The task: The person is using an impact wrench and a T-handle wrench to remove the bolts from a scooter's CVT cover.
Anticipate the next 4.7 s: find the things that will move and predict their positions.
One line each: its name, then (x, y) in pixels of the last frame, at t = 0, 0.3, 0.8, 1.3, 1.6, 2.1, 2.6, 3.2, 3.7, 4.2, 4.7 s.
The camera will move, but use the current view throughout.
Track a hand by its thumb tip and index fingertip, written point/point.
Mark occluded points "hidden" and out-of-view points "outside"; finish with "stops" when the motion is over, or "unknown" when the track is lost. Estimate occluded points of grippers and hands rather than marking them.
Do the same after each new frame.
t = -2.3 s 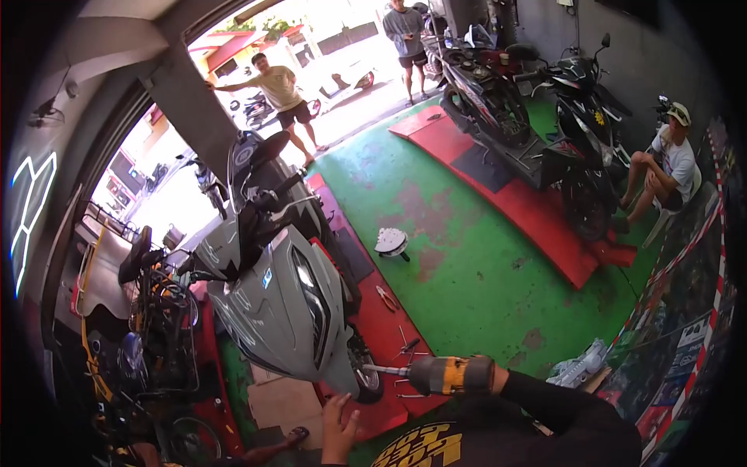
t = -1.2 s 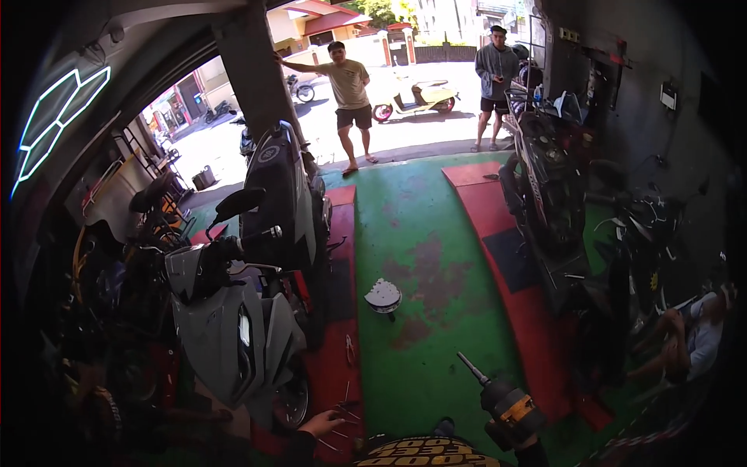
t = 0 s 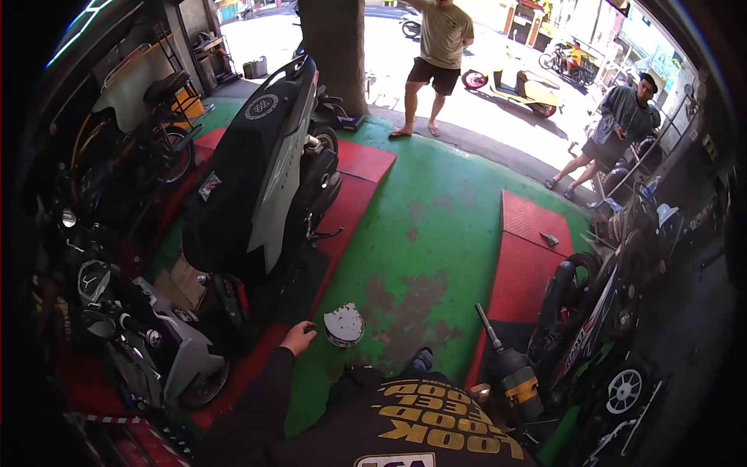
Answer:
black and yellow cordless impact wrench: (516, 382) (533, 305) (443, 205) (409, 197) (412, 196) (408, 180) (419, 181) (404, 188) (364, 219) (359, 218) (352, 226)
left hand: (314, 334)/(313, 328) (321, 374)/(317, 376) (341, 337)/(333, 346) (327, 320)/(334, 325) (348, 318)/(351, 322) (406, 345)/(407, 350) (382, 328)/(384, 334) (346, 262)/(347, 269) (335, 320)/(330, 319) (315, 317)/(306, 316) (327, 252)/(319, 242)
right hand: (488, 378)/(489, 381) (509, 317)/(511, 321) (423, 193)/(428, 196) (391, 210)/(392, 212) (403, 206)/(402, 205) (403, 191)/(399, 192) (415, 190)/(409, 191) (399, 199)/(393, 197) (374, 223)/(367, 218) (360, 226)/(356, 221) (359, 222)/(353, 215)

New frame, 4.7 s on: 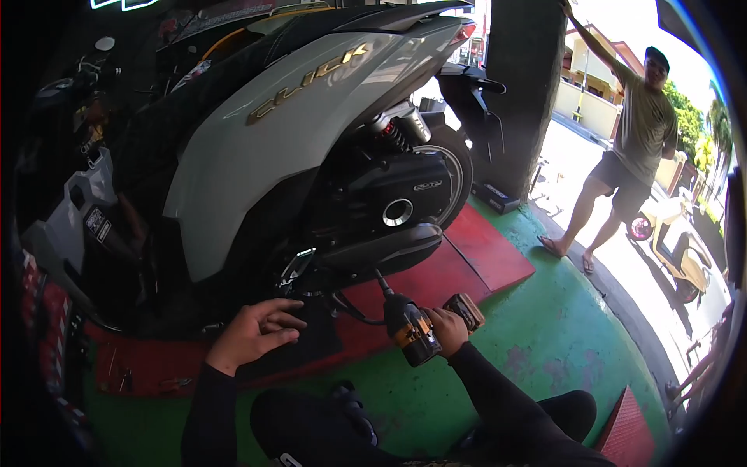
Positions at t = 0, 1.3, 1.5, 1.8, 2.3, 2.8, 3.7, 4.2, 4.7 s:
black and yellow cordless impact wrench: (410, 328) (394, 336) (396, 336) (406, 348) (463, 314) (455, 304) (473, 311) (449, 284) (448, 283)
left hand: (293, 338)/(299, 308) (375, 287)/(384, 296) (378, 288)/(385, 297) (386, 300)/(393, 307) (446, 273)/(448, 282) (439, 259)/(440, 270) (455, 264)/(457, 276) (430, 238)/(437, 250) (433, 231)/(435, 248)
right hand: (425, 330)/(425, 311) (387, 351)/(388, 330) (390, 351)/(391, 331) (404, 355)/(408, 333) (450, 322)/(458, 304) (434, 315)/(433, 308) (450, 327)/(453, 317) (435, 297)/(443, 281) (430, 298)/(436, 284)

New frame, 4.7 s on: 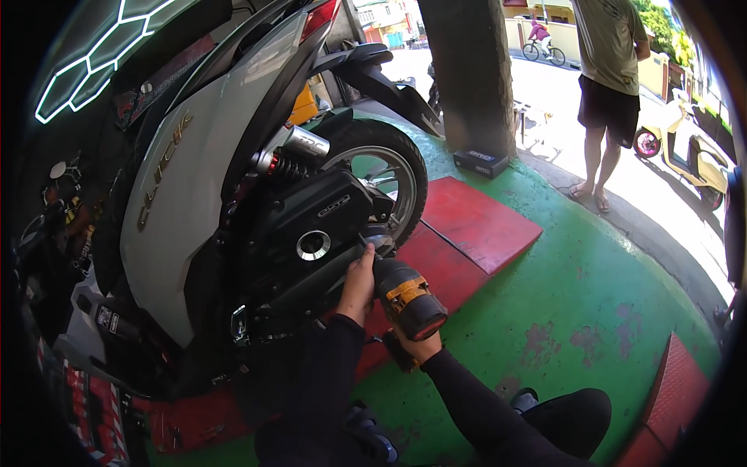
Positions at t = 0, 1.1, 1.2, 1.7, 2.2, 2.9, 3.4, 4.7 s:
black and yellow cordless impact wrench: (407, 297) (360, 331) (358, 330) (361, 331) (363, 348) (330, 352) (330, 353) (296, 383)
left hand: (372, 246)/(383, 261) (321, 289)/(337, 294) (320, 287)/(336, 293) (318, 285)/(335, 292) (318, 300)/(333, 301) (290, 308)/(304, 316) (287, 308)/(305, 314) (267, 353)/(275, 344)
right hand: (391, 317)/(395, 300) (358, 356)/(356, 340) (356, 354)/(354, 338) (358, 353)/(354, 337) (361, 366)/(358, 347) (322, 378)/(320, 363) (334, 376)/(332, 356) (318, 391)/(307, 367)

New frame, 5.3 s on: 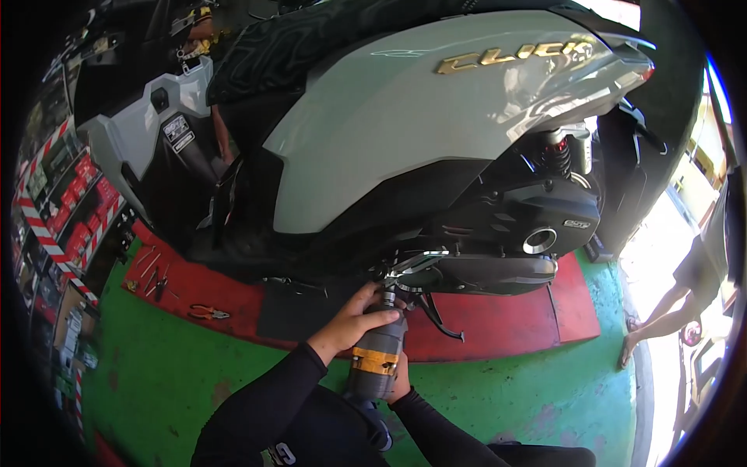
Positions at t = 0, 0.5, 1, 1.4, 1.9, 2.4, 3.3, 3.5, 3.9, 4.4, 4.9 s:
black and yellow cordless impact wrench: (378, 353) (363, 357) (372, 364) (396, 372) (409, 357) (408, 357) (393, 356) (393, 359) (385, 361) (401, 360) (420, 365)
left hand: (394, 317)/(399, 292) (379, 312)/(393, 304) (376, 310)/(389, 311) (395, 303)/(396, 301) (405, 296)/(405, 293) (404, 294)/(406, 290) (398, 295)/(402, 293) (399, 297)/(402, 295) (393, 296)/(402, 297) (393, 307)/(402, 310) (409, 314)/(417, 318)
right hand: (369, 360)/(373, 340) (354, 368)/(367, 341) (368, 373)/(376, 347) (402, 384)/(410, 366) (414, 372)/(421, 356) (408, 373)/(415, 356) (404, 372)/(409, 350) (393, 374)/(398, 360) (410, 372)/(409, 353) (427, 366)/(426, 345) (429, 372)/(432, 350)

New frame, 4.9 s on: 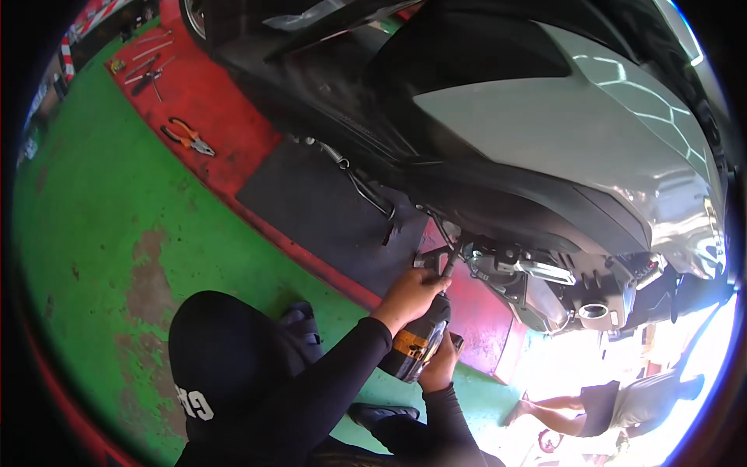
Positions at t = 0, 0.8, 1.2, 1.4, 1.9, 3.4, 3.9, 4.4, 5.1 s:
black and yellow cordless impact wrench: (417, 339) (430, 343) (442, 358) (438, 356) (438, 355) (442, 371) (455, 368) (458, 368) (451, 371)
left hand: (443, 284)/(442, 291) (451, 277)/(454, 291) (453, 287)/(445, 295) (454, 285)/(447, 292) (458, 277)/(458, 289) (469, 300)/(478, 298) (475, 285)/(484, 273) (473, 290)/(481, 290) (475, 304)/(477, 309)
right hand: (416, 349)/(432, 329) (443, 364)/(459, 337) (437, 358)/(443, 346) (434, 363)/(444, 350) (416, 367)/(438, 352) (433, 382)/(452, 361) (464, 369)/(468, 356) (458, 374)/(470, 361) (461, 367)/(466, 360)

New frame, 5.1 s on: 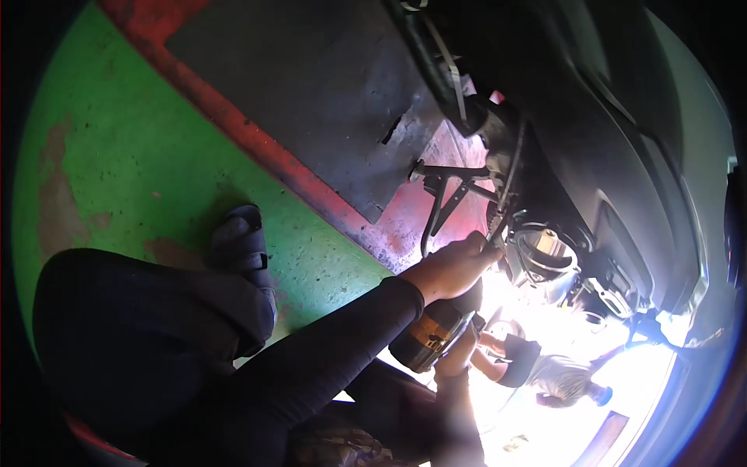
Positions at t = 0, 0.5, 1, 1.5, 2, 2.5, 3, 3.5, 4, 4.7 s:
black and yellow cordless impact wrench: (434, 328) (426, 313) (409, 313) (422, 328) (420, 297) (413, 284) (409, 290) (413, 320) (440, 304) (448, 306)
left hand: (488, 262)/(483, 264) (488, 234)/(491, 223) (482, 177)/(474, 174) (503, 244)/(492, 245) (499, 252)/(483, 234) (505, 246)/(485, 224) (497, 253)/(474, 228) (481, 285)/(465, 275) (495, 286)/(486, 277) (502, 285)/(488, 276)
right hand: (440, 319)/(448, 313) (430, 323)/(455, 302) (418, 327)/(442, 307) (412, 346)/(427, 316) (406, 309)/(409, 272) (396, 282)/(410, 257) (401, 292)/(406, 258) (399, 320)/(410, 301) (440, 305)/(443, 286) (453, 311)/(454, 304)

